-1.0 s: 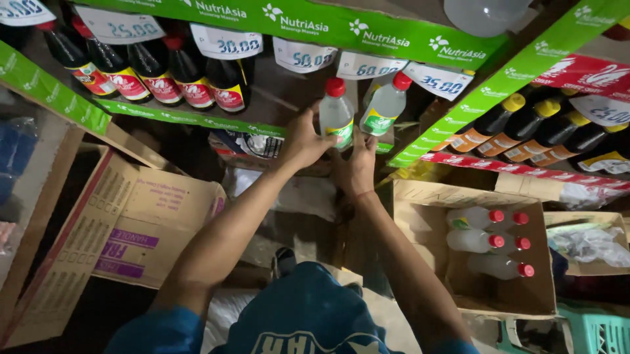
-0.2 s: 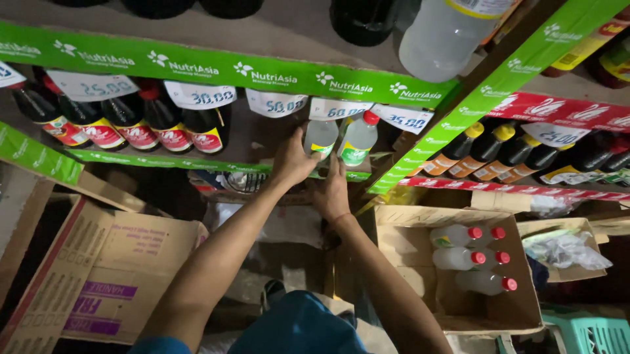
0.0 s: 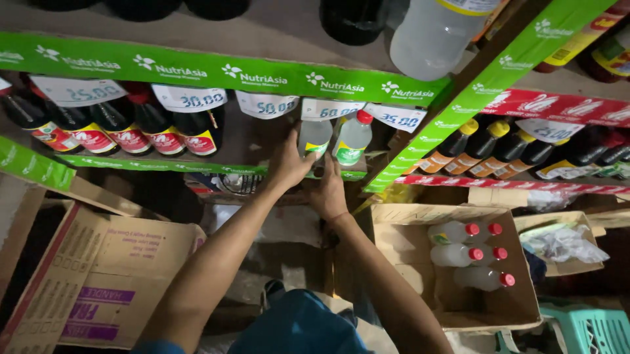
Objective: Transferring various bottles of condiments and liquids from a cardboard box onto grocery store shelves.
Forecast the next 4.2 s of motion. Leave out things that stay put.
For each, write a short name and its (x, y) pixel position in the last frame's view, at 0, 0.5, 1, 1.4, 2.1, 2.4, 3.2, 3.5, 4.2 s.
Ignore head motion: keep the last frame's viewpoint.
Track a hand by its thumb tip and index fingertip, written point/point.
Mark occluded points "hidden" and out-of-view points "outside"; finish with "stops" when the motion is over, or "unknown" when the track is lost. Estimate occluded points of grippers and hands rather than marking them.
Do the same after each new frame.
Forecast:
clear bottle with red cap and green label: (315, 135) (319, 137) (318, 139) (320, 135) (323, 134) (326, 131) (337, 116) stops
clear bottle with red cap and green label: (454, 256) (454, 256) (454, 256) (454, 256) (454, 256) (454, 256) (454, 256) (454, 256) (467, 251)
left hand: (318, 153)/(300, 122) (319, 159)/(302, 132) (319, 159)/(303, 132) (321, 151)/(309, 124) (323, 151)/(315, 126) (326, 143)/(319, 121) (337, 162)/(319, 134) (409, 230)/(409, 213) (463, 270)/(461, 263)
right hand: (304, 184)/(327, 150) (301, 191)/(332, 152) (307, 187)/(329, 150) (311, 182)/(330, 149) (308, 178)/(332, 146) (322, 182)/(334, 157) (344, 197)/(352, 180) (403, 234)/(410, 222) (471, 258)/(480, 239)

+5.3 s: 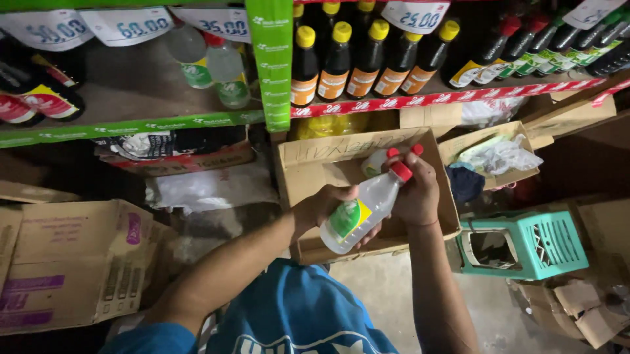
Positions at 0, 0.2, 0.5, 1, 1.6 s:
clear bottle with red cap and green label: (362, 210) (353, 213) (351, 191) (354, 186) (350, 195)
left hand: (356, 187)/(385, 217) (344, 197)/(371, 213) (348, 210)/(367, 168) (324, 187)/(343, 164) (312, 203)/(336, 171)
right hand: (416, 156)/(393, 165) (400, 162)/(385, 164) (366, 192)/(348, 181) (371, 211)/(386, 175) (365, 219)/(395, 182)

